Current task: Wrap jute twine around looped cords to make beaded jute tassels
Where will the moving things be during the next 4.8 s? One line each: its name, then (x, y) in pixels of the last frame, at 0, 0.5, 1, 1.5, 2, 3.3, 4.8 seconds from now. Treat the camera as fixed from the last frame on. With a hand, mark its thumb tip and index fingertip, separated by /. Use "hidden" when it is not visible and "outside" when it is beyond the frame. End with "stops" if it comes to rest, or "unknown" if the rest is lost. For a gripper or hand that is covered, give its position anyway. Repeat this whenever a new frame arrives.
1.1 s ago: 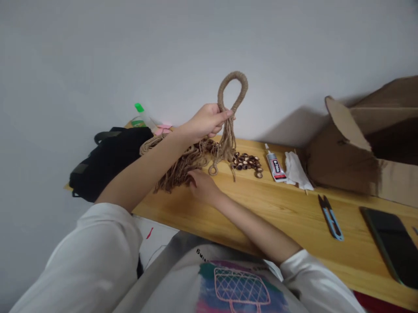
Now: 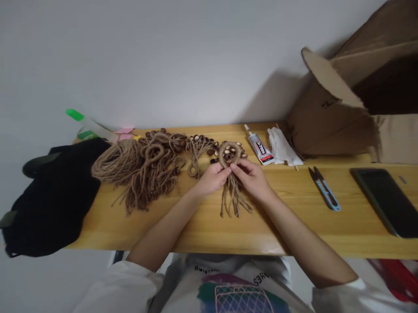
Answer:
looped jute cord tassel: (231, 170) (233, 168) (234, 169) (234, 171) (227, 164) (226, 163) (231, 165)
left hand: (238, 165)/(229, 171) (235, 164)/(233, 172) (237, 167)/(224, 178) (241, 171)/(229, 179) (233, 158)/(229, 167) (234, 158)/(230, 166) (236, 168)/(231, 168)
right hand: (231, 164)/(230, 168) (236, 159)/(234, 162) (234, 162)/(237, 169) (232, 165)/(241, 171) (226, 168)/(224, 169) (225, 170)/(223, 159) (231, 169)/(230, 175)

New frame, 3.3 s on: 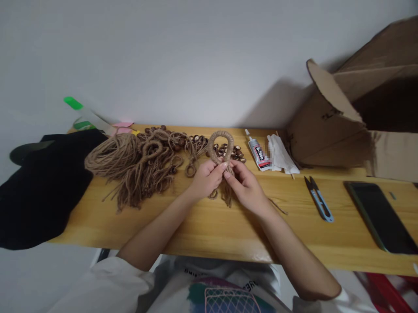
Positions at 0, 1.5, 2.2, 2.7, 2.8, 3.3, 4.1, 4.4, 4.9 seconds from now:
looped jute cord tassel: (224, 165) (230, 168) (228, 166) (232, 169) (233, 169) (231, 167) (235, 168) (237, 168) (234, 163)
left hand: (233, 162)/(228, 169) (235, 171)/(229, 171) (234, 169)/(234, 165) (232, 169)/(230, 170) (232, 172)/(231, 169) (235, 169)/(232, 175) (236, 167)/(231, 175) (238, 167)/(230, 171) (238, 163)/(231, 169)
right hand: (223, 173)/(222, 161) (229, 173)/(227, 178) (232, 170)/(225, 172) (236, 167)/(232, 177) (236, 167)/(232, 177) (235, 168)/(230, 177) (243, 170)/(237, 182) (242, 172)/(234, 182) (234, 170)/(231, 162)

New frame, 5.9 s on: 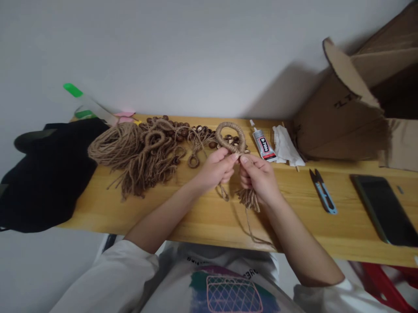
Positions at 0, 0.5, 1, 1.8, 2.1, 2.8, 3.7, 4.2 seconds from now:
left hand: (243, 154)/(237, 158) (245, 155)/(238, 160) (247, 159)/(239, 166) (243, 156)/(233, 160) (243, 155)/(235, 160) (244, 157)/(233, 166) (243, 154)/(238, 164) (243, 154)/(240, 157)
right hand: (242, 155)/(241, 164) (244, 155)/(242, 165) (246, 156)/(244, 169) (233, 167)/(234, 163) (237, 162)/(236, 164) (246, 158)/(244, 172) (244, 159)/(239, 168) (246, 156)/(242, 168)

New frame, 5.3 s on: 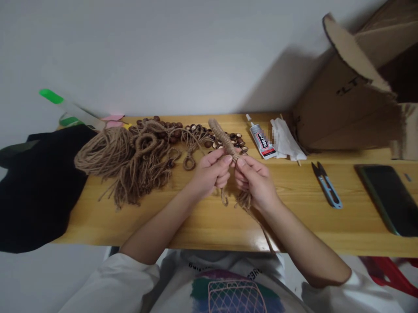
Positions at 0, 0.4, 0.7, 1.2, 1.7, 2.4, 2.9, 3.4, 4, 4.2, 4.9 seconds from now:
left hand: (238, 157)/(241, 152) (238, 159)/(233, 164) (238, 163)/(234, 166) (238, 157)/(232, 162) (239, 160)/(237, 162) (241, 162)/(237, 165) (237, 156)/(229, 160) (238, 159)/(235, 161) (237, 160)/(233, 171) (239, 159)/(234, 169) (238, 159)/(235, 163)
right hand: (237, 158)/(236, 168) (240, 160)/(235, 169) (241, 161)/(239, 175) (233, 166)/(232, 168) (239, 162)/(238, 173) (241, 160)/(241, 173) (231, 166)/(232, 163) (235, 162)/(232, 172) (239, 162)/(237, 173) (241, 160)/(239, 173) (232, 167)/(232, 168)

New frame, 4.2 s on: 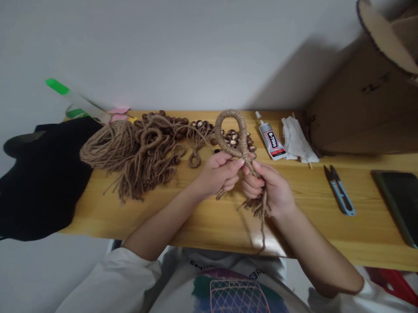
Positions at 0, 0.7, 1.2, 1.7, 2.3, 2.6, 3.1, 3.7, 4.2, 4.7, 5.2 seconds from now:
looped jute cord tassel: (246, 157) (243, 160) (243, 157) (243, 159) (257, 160) (253, 171) (243, 172) (243, 182) (246, 187) (245, 181) (245, 182)
left hand: (250, 160)/(242, 169) (248, 160)/(243, 163) (249, 161)/(240, 168) (251, 160)/(239, 176) (259, 163)/(249, 179) (255, 178)/(262, 168) (252, 173)/(238, 179) (248, 186)/(237, 191) (250, 189)/(246, 193) (249, 186)/(243, 193) (251, 186)/(236, 194)
right hand: (252, 161)/(248, 174) (241, 168)/(240, 168) (245, 161)/(245, 172) (249, 161)/(251, 176) (267, 162)/(267, 183) (256, 171)/(263, 194) (260, 171)/(252, 167) (256, 158)/(255, 161) (253, 164)/(251, 156) (244, 169)/(249, 163) (250, 164)/(248, 161)

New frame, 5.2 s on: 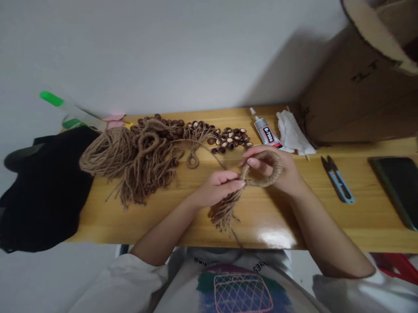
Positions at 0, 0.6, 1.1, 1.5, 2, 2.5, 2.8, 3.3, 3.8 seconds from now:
looped jute cord tassel: (243, 179) (232, 168) (228, 166) (230, 167) (231, 167) (235, 174) stops
left hand: (249, 182)/(236, 191) (235, 169)/(232, 176) (230, 168)/(232, 172) (232, 168)/(233, 172) (232, 170)/(230, 177) (235, 177)/(229, 184) (235, 179)/(229, 186) stops
right hand: (247, 160)/(244, 158) (258, 146)/(247, 151) (249, 149)/(245, 153) (253, 148)/(246, 152) (252, 147)/(247, 156) (250, 153)/(251, 154) (251, 155)/(254, 163) (246, 157)/(248, 162) (263, 141)/(247, 149)

